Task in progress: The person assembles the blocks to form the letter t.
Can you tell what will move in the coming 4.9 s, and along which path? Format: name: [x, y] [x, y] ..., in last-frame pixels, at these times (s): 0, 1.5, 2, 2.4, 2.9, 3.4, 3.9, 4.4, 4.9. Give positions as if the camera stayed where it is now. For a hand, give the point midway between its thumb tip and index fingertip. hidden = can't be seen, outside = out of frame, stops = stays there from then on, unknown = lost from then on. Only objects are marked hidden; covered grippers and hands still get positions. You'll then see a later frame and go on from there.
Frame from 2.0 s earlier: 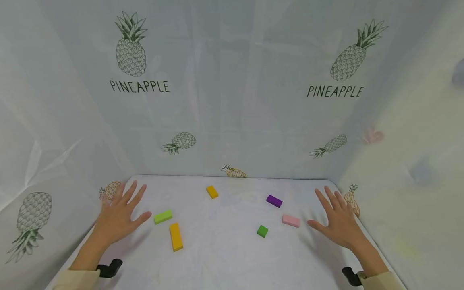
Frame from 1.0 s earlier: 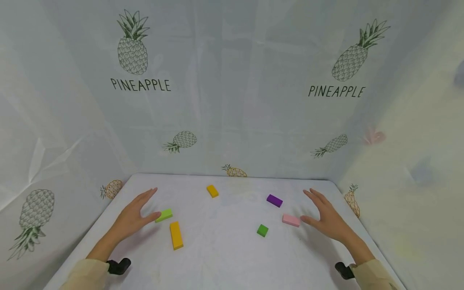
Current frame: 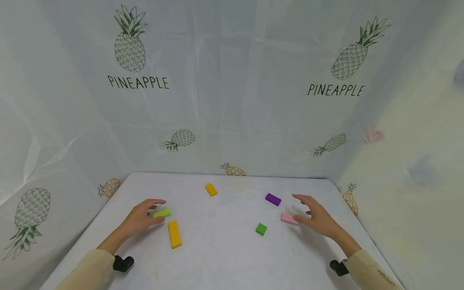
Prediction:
light green rectangular block: [162, 213] [162, 213] [162, 213] [162, 214] [162, 213] [162, 214] [162, 213] [167, 209] [183, 205]
left hand: [162, 213] [162, 217] [161, 217] [161, 217] [161, 217] [161, 217] [161, 217] [166, 213] [183, 210]
right hand: [296, 209] [292, 217] [292, 221] stops

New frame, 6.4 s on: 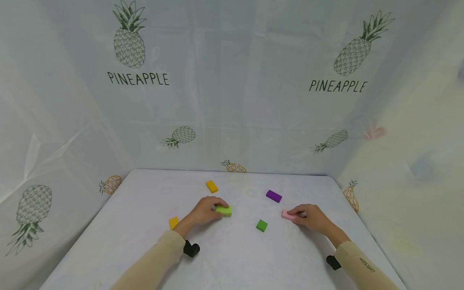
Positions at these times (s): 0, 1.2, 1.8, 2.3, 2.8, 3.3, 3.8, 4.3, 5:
pink rectangular block: [289, 215] [289, 215] [289, 215] [289, 215] [289, 215] [287, 214] [280, 210] [271, 207] [257, 205]
right hand: [294, 220] [294, 220] [293, 220] [293, 220] [294, 220] [291, 217] [284, 214] [274, 212] [259, 211]

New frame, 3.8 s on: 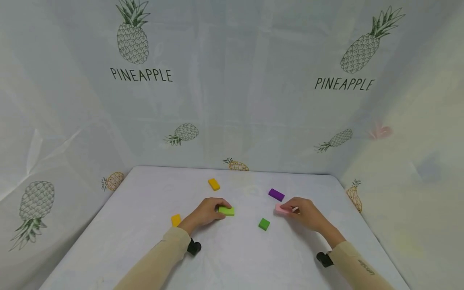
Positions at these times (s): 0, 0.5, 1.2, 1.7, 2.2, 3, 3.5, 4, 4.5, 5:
pink rectangular block: [283, 209] [274, 206] [260, 204] [252, 206] [247, 208] [243, 212] stops
right hand: [287, 213] [277, 211] [262, 209] [254, 210] [249, 211] [244, 214] stops

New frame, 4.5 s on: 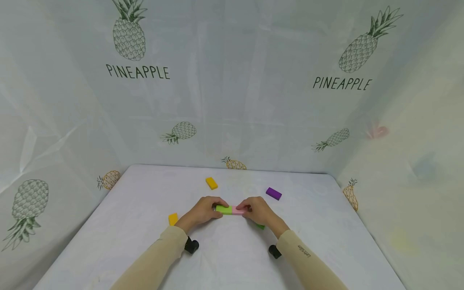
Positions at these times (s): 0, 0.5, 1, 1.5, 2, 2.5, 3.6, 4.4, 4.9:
left hand: [226, 214] [226, 213] [226, 213] [226, 214] [227, 214] [224, 202] [213, 186] stops

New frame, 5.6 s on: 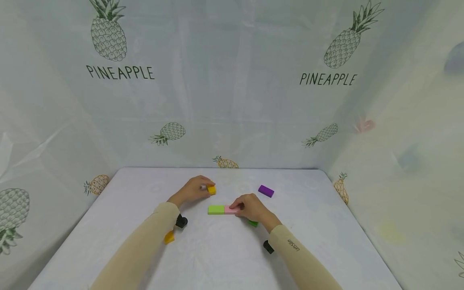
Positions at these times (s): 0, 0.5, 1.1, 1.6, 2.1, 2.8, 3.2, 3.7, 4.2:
short yellow block: [211, 189] [219, 193] [223, 196] stops
left hand: [212, 192] [220, 195] [224, 199] [226, 201] [225, 201] [225, 201] [226, 196] stops

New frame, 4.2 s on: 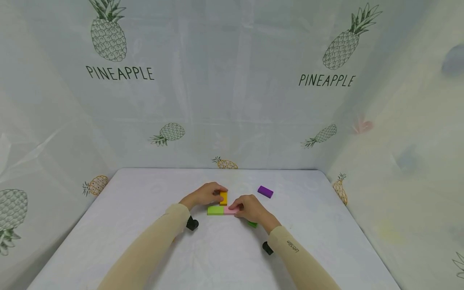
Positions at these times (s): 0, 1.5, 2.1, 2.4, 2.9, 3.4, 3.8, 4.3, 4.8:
left hand: [225, 197] [226, 200] [226, 200] [226, 199] [226, 199] [225, 197] [224, 196] [222, 195] [215, 196]

